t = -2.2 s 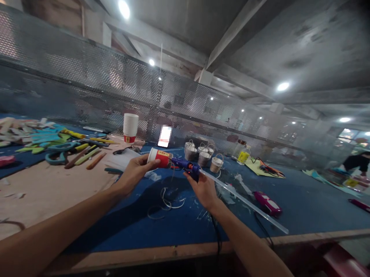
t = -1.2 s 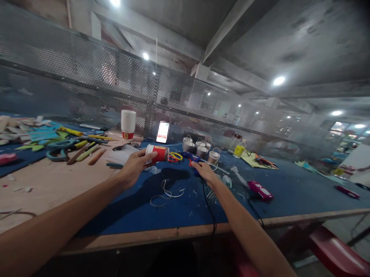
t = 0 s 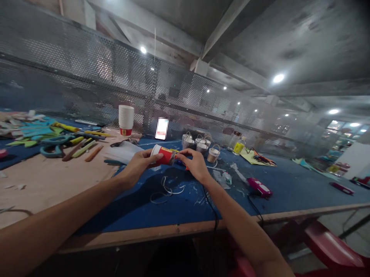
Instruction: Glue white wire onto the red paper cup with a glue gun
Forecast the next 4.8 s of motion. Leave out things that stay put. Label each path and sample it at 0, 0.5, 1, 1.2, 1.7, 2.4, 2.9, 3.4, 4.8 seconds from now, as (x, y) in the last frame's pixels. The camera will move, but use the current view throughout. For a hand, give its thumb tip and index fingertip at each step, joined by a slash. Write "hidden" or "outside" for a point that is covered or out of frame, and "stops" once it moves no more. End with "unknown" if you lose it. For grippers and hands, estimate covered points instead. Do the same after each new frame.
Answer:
red paper cup: (163, 155) (166, 159) stops
left hand: (165, 156)/(166, 154) (168, 158)/(170, 157) (168, 160)/(171, 161) stops

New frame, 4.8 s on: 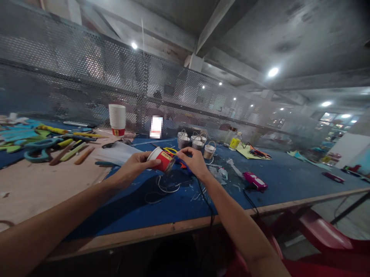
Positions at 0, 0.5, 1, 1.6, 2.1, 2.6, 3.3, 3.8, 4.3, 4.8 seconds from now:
red paper cup: (160, 159) (161, 160) (161, 161) (162, 161) (162, 155) (162, 160) (155, 148) (158, 147) (160, 146) (166, 154)
blue glue gun: (180, 163) (180, 163) (180, 163) (180, 163) (180, 163) (183, 163) (186, 164) (194, 141) (195, 136) (198, 140)
left hand: (162, 161)/(165, 160) (162, 161)/(165, 161) (162, 162)/(165, 162) (162, 162)/(165, 162) (161, 160)/(164, 156) (160, 159)/(162, 158) (156, 155)/(157, 153) unknown
right hand: (178, 152)/(178, 155) (176, 154)/(177, 156) (175, 157)/(175, 159) (175, 157)/(175, 159) (181, 153)/(177, 152) (176, 157)/(173, 156) (184, 167)/(191, 170) (195, 144)/(193, 148) (191, 146)/(190, 148) (192, 150)/(189, 147)

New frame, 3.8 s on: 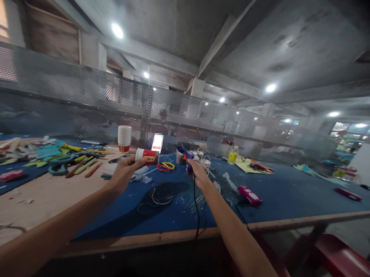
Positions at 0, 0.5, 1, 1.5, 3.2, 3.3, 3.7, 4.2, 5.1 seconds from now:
red paper cup: (153, 162) (155, 161) (160, 168) (161, 170) (153, 161) stops
blue glue gun: (187, 156) (185, 152) (188, 155) (183, 158) (178, 166) stops
right hand: (187, 159)/(186, 163) (182, 161)/(182, 163) (183, 164)/(181, 161) (176, 168)/(176, 166) (173, 172)/(173, 174) (173, 172)/(173, 173) (173, 172)/(173, 172) (172, 172)/(172, 174) (172, 173)/(173, 176)

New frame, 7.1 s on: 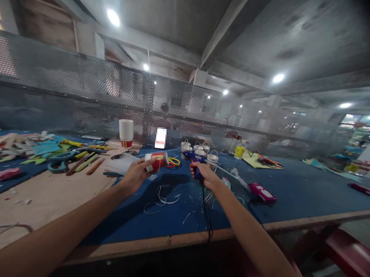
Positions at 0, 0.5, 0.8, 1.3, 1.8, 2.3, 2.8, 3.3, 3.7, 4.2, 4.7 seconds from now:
red paper cup: (157, 161) (156, 162) (157, 163) (158, 162) (160, 161) (162, 165) (162, 165) (163, 167) stops
blue glue gun: (195, 161) (191, 172) (188, 173) (180, 175) stops
left hand: (157, 159)/(156, 158) (158, 160)/(157, 158) (158, 162)/(157, 159) (159, 161)/(161, 159) (160, 160)/(162, 159) (163, 163)/(165, 163) (164, 163)/(166, 162) (166, 165)/(167, 166) stops
right hand: (191, 162)/(191, 168) (190, 169)/(195, 179) (191, 170)/(199, 180) (183, 165)/(185, 169) (168, 170)/(167, 175) (180, 158)/(178, 161) (179, 161)/(178, 164) (181, 160)/(180, 162) stops

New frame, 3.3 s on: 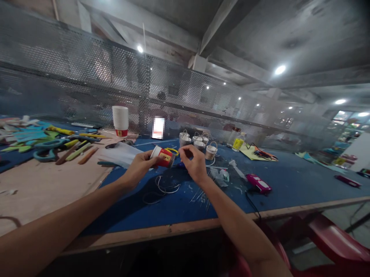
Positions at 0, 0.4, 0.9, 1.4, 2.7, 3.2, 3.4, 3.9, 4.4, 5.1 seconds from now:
right hand: (181, 151)/(180, 153) (181, 150)/(180, 152) (181, 149)/(181, 153) (182, 149)/(181, 154) (177, 153)/(178, 157) (177, 153)/(179, 157) (177, 154)/(178, 158) (176, 155)/(177, 159) (176, 154)/(177, 153) (177, 159)/(168, 160)

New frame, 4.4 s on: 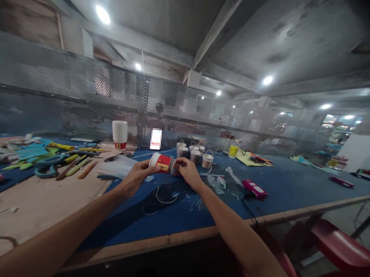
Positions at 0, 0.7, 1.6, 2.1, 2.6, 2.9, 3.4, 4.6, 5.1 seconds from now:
red paper cup: (162, 164) (160, 166) (152, 161) (152, 163) (154, 163) stops
blue glue gun: hidden hidden (186, 178) (185, 154) (184, 160) (184, 163) (183, 165) stops
left hand: (162, 167)/(164, 164) (164, 169)/(165, 169) (156, 161)/(157, 160) (156, 163)/(155, 161) (158, 165)/(158, 163) (159, 166)/(159, 166) stops
right hand: (174, 164)/(174, 163) (175, 168)/(166, 170) (190, 178)/(195, 182) (189, 157)/(185, 163) unknown

